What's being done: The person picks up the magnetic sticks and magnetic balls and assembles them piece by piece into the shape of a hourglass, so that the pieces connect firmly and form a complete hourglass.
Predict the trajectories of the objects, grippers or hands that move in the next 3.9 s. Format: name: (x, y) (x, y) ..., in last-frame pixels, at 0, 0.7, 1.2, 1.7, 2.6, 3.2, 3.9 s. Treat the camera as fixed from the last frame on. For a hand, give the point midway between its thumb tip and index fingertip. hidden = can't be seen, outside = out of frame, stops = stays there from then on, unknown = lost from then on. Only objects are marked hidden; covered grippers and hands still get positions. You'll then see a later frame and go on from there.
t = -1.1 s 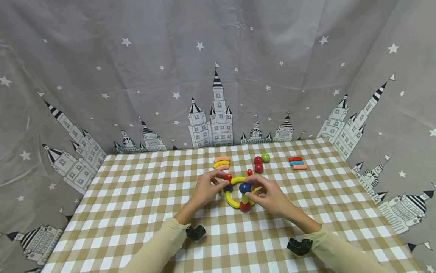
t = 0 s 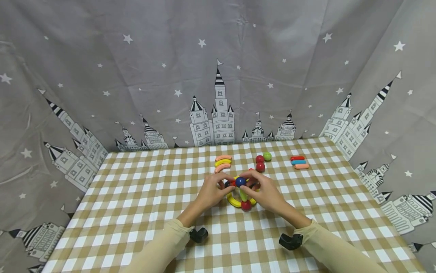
right hand: (231, 182) (240, 174) (244, 172) (243, 178) (242, 181) (240, 184) (240, 185)

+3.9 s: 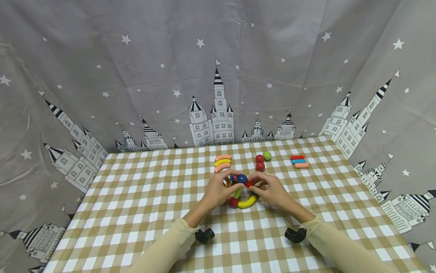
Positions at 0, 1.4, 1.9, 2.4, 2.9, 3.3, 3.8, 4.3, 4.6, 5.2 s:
right hand: (239, 184) (239, 184) (251, 175) (276, 165) (287, 162) (291, 163) (287, 165) stops

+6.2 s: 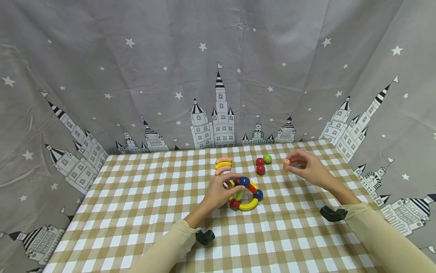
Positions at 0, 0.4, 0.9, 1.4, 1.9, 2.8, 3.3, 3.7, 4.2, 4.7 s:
straight peach magnetic stick: (286, 165) (277, 164) (266, 166) (254, 169) (246, 172) (243, 173) stops
right hand: (277, 164) (269, 164) (258, 165) (246, 168) (238, 170) (233, 171) (237, 171) (255, 170) (282, 164) (290, 162)

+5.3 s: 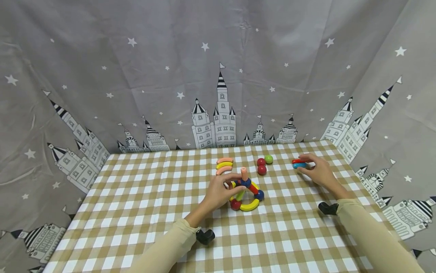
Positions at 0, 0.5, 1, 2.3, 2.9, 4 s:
light blue magnetic stick: (300, 165) (299, 166) (298, 168) (298, 164) (293, 166) (260, 172)
right hand: (290, 163) (288, 165) (286, 167) (287, 164) (285, 164) (254, 171)

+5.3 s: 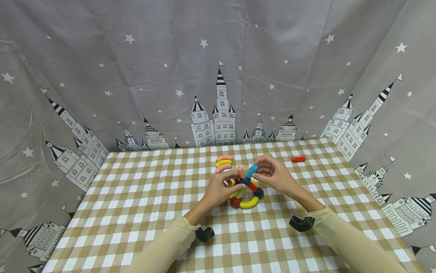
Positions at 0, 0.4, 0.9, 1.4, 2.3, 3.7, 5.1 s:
right hand: (245, 170) (249, 168) (256, 165) (261, 160) (260, 154) stops

